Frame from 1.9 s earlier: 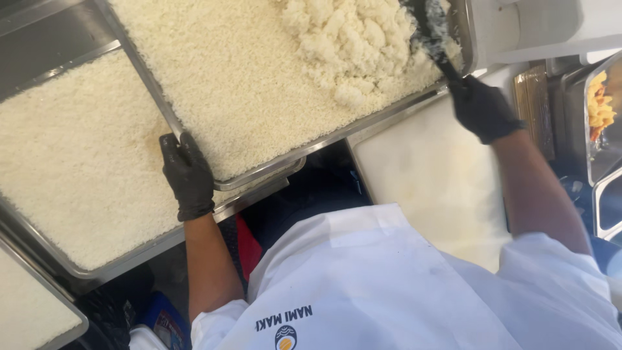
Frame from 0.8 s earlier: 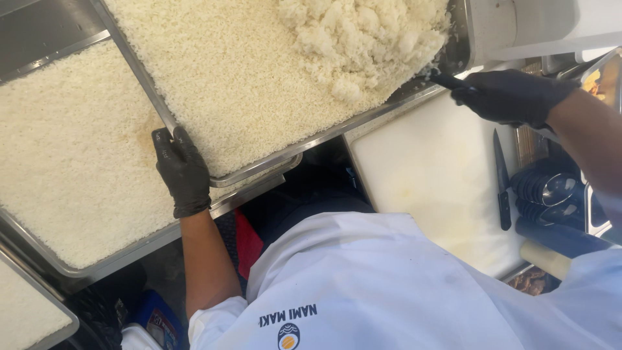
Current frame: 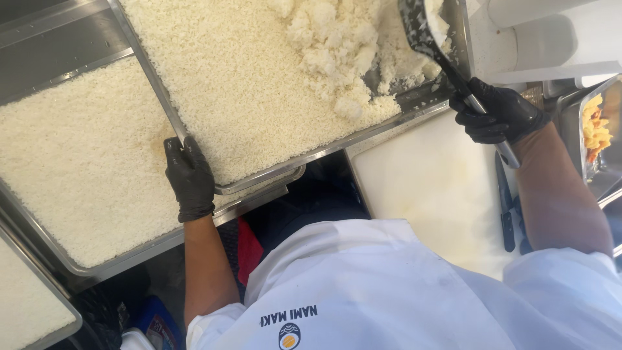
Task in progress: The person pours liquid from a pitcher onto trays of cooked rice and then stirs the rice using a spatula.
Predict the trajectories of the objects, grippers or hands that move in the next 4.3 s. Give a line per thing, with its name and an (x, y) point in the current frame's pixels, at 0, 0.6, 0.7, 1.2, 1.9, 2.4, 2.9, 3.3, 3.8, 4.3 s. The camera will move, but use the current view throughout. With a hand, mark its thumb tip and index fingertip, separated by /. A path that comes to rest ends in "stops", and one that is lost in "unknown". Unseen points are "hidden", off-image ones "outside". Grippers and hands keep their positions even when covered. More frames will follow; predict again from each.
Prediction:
black spatula: (443, 62) (442, 93) (441, 82) (482, 80) (416, 89) (442, 79) (436, 12) outside outside outside
left hand: (190, 139)/(190, 144) (192, 137)/(191, 141) (192, 137)/(191, 142) (180, 135)/(181, 140) (182, 135)/(183, 141) (182, 136)/(185, 142) (178, 129)/(180, 136) (179, 129)/(182, 136) (182, 129)/(184, 136) (185, 128)/(187, 134)
right hand: (476, 82)/(461, 111) (455, 126)/(461, 124) (458, 122)/(467, 123) (475, 119)/(484, 119) (425, 121)/(433, 116) (442, 109)/(450, 113) (447, 52)/(455, 40) (441, 6)/outside outside outside

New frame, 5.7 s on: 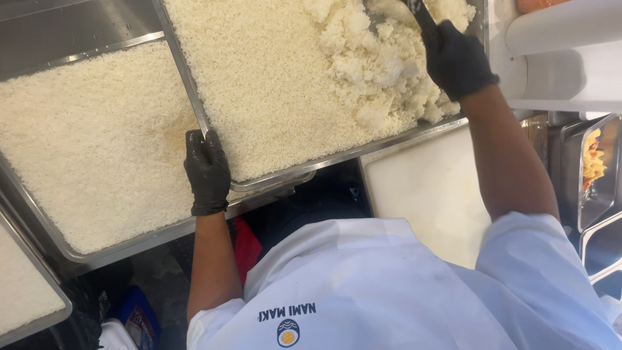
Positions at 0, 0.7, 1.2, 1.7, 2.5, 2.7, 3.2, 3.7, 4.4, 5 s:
black spatula: (421, 14) (426, 38) (416, 74) (409, 58) (406, 32) (404, 24) (401, 2) (363, 37) (445, 31) (376, 32)
right hand: (434, 35)/(443, 42) (442, 67)/(449, 75) (428, 102)/(437, 96) (423, 91)/(434, 85) unknown

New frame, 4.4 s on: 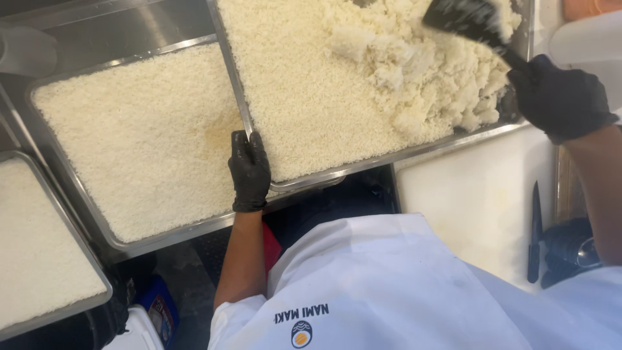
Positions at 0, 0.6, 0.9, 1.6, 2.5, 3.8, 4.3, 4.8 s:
black spatula: (498, 45) (427, 42) (413, 47) (413, 121) (390, 61) (414, 57) (434, 58) (429, 40)
right hand: (510, 75)/(530, 71) (433, 59)/(450, 63) (437, 74)/(464, 72) (431, 152)/(449, 152) (401, 91)/(412, 93) (429, 83)/(440, 93) (443, 85)/(453, 89) (433, 83)/(442, 92)

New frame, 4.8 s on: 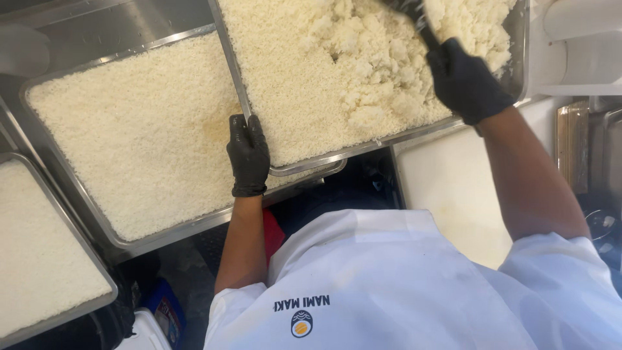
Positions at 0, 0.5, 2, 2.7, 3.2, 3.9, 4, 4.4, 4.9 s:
black spatula: (422, 23) (427, 49) (410, 75) (396, 54) (396, 62) (387, 34) (398, 43) (420, 63) (411, 53)
right hand: (429, 67)/(438, 76) (439, 79)/(450, 82) (421, 99)/(426, 90) (417, 82)/(424, 92) (416, 82)/(427, 86) (406, 69)/(421, 67) (422, 80)/(440, 76) (434, 82)/(444, 102) (421, 94)/(434, 92)

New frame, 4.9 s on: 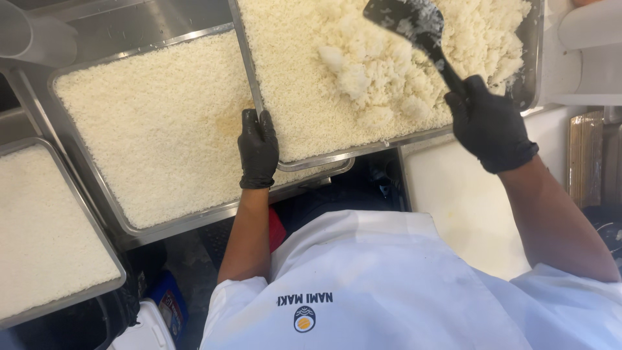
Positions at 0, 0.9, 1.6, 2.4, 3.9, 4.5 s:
black spatula: (436, 56) (434, 68) (398, 40) (429, 44) (429, 44) (424, 79)
right hand: (444, 98)/(456, 97) (446, 98)/(459, 100) (421, 69)/(432, 69) (454, 71)/(467, 73) (436, 59)/(449, 72) (448, 103)/(467, 103)

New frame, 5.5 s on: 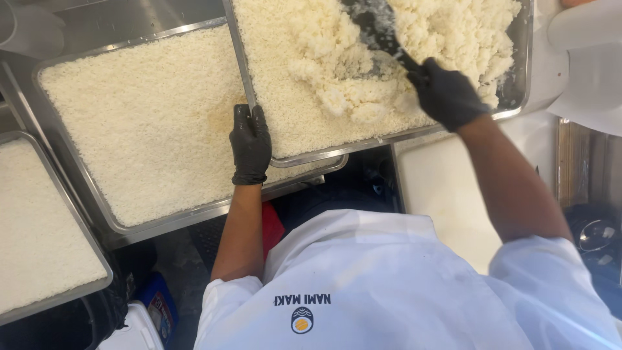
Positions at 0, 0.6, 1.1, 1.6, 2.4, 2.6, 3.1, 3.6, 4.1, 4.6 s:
black spatula: (398, 52) (479, 87) (440, 65) (507, 110) (417, 85) (430, 91) (458, 71) (447, 85) (453, 76) (405, 101)
right hand: (417, 77)/(429, 80) (489, 115)/(491, 112) (461, 93)/(476, 93) (538, 136)/(529, 117) (443, 107)/(418, 125) (465, 115)/(438, 131) (467, 107)/(472, 104) (455, 123)/(466, 116) (463, 110)/(464, 109) (422, 120)/(434, 118)

